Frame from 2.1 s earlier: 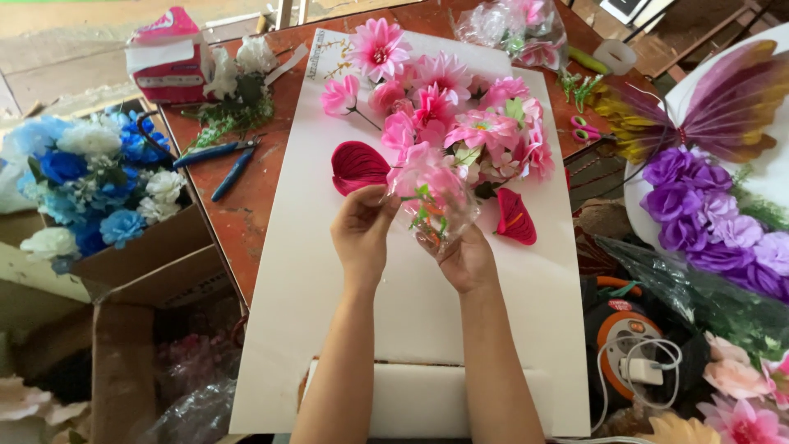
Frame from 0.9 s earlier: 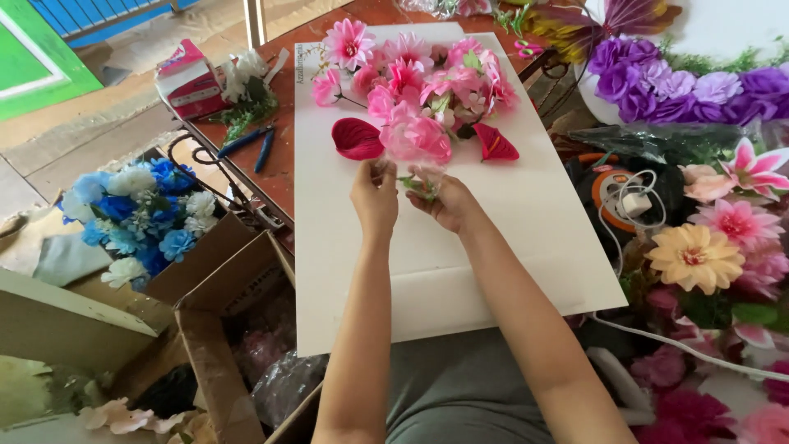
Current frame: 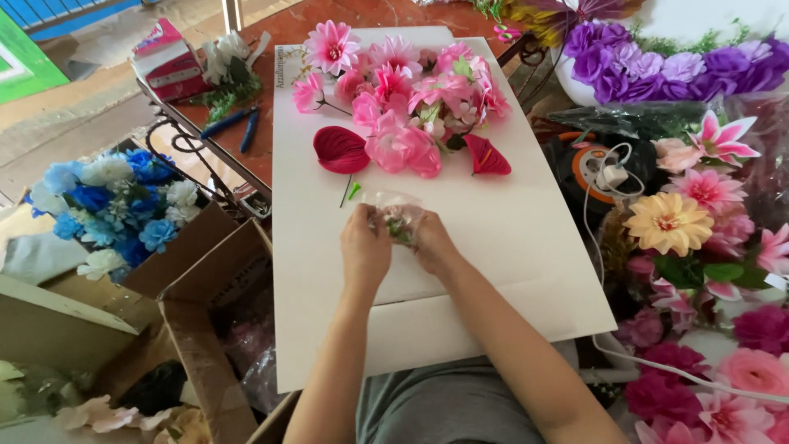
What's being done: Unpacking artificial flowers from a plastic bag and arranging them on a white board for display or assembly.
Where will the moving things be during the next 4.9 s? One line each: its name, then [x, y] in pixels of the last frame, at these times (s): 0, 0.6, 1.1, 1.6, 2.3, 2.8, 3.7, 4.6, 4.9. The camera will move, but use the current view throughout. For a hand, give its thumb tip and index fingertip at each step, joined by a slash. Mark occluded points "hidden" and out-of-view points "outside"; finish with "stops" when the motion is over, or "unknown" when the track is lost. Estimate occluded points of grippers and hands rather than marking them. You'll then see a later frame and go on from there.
small clear plastic bag: [394, 215] [411, 197] [421, 196] [406, 189] [396, 177] [278, 224] [231, 265] [244, 274] [245, 268]
bunch of small green and orange flower stamens: [398, 228] [415, 214] [426, 214] [426, 224] [433, 218] [419, 231] [418, 231] [446, 219] [446, 219]
left hand: [379, 218]/[376, 213] [389, 203]/[382, 193] [396, 189]/[393, 188] [376, 185]/[376, 181] [369, 173]/[363, 172] [253, 240]/[237, 216] [207, 274]/[208, 272] [218, 297]/[225, 280] [224, 293]/[234, 281]
right hand: [395, 212]/[388, 210] [412, 194]/[408, 190] [419, 202]/[418, 196] [413, 206]/[414, 200] [411, 209]/[412, 206] [405, 227]/[403, 225] [401, 228]/[397, 224] [404, 231]/[397, 225] [400, 233]/[396, 231]

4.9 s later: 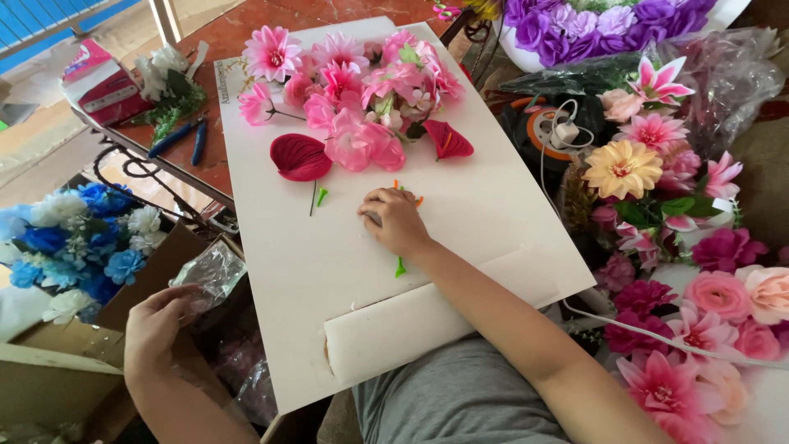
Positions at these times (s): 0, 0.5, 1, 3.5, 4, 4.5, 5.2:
small clear plastic bag: [210, 275] [213, 252] [189, 245] hidden hidden [170, 256] [172, 227]
bunch of small green and orange flower stamens: [404, 195] [405, 195] [406, 194] [389, 210] stops
left hand: [191, 303]/[201, 290] [195, 276]/[208, 266] [187, 271]/[188, 261] unknown
right hand: [362, 216]/[359, 216] [363, 218]/[359, 216] [363, 220]/[359, 216] [347, 220]/[340, 215] [350, 248]/[350, 235] [358, 246]/[362, 238] [364, 268]/[365, 258]

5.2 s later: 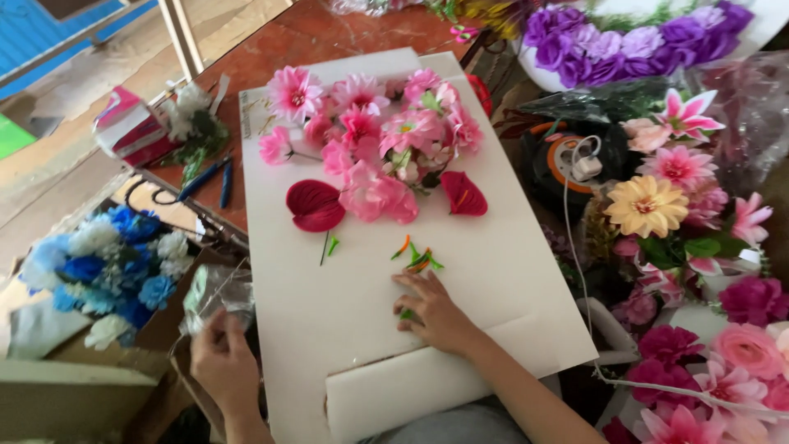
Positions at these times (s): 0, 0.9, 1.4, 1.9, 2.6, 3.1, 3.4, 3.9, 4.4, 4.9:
small clear plastic bag: [218, 296] [206, 291] [174, 257] [228, 345] [252, 354] hidden hidden hidden hidden hidden
large red heart-shaped anthurium petal: [314, 205] [314, 205] [314, 205] [314, 205] [314, 205] [314, 205] [314, 205] [314, 205] [327, 217] [396, 294]
small green plastic stem connector: [406, 314] [406, 314] [406, 314] [411, 294] [411, 290] [423, 290] [425, 285] [418, 283] [422, 289] hidden
left hand: [227, 318]/[222, 313] [211, 321]/[178, 320] [159, 288]/[118, 270] [229, 367]/[213, 356] [259, 369]/[252, 351] [244, 360]/[238, 352] [210, 338]/[204, 322] [327, 238]/[309, 202] [316, 237]/[315, 237] [384, 304]/[384, 292]
right hand: [398, 326]/[400, 316] [397, 319]/[400, 313] [395, 314]/[397, 305] [405, 302]/[408, 293] [415, 298]/[409, 292] [422, 297]/[416, 288] [425, 295]/[419, 281] [417, 295]/[415, 281] [419, 298]/[417, 287] [412, 315]/[420, 311]

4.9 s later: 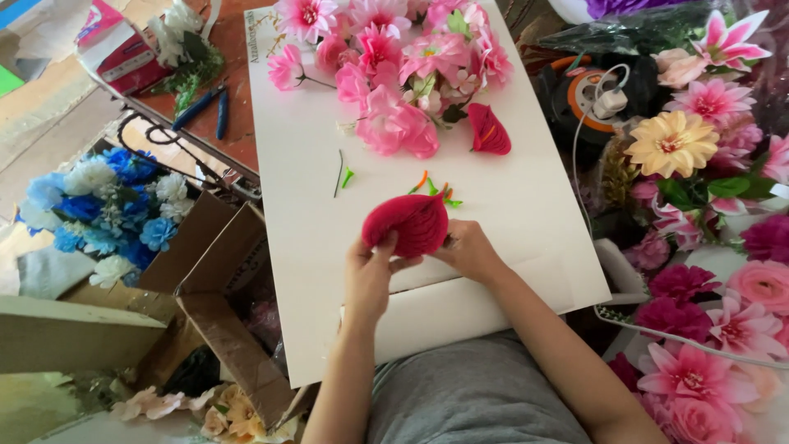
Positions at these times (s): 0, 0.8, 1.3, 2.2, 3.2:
large red heart-shaped anthurium petal: [406, 224] [413, 239] [414, 223] [399, 230] [421, 212]
left hand: [394, 231]/[394, 220] [409, 242]/[402, 243] [401, 239]/[399, 243] [431, 257]/[410, 239] [388, 257]/[399, 245]
right hand: [422, 248]/[430, 244] [415, 273]/[421, 251] [425, 245]/[434, 216] [423, 246]/[421, 240] [451, 217]/[457, 209]

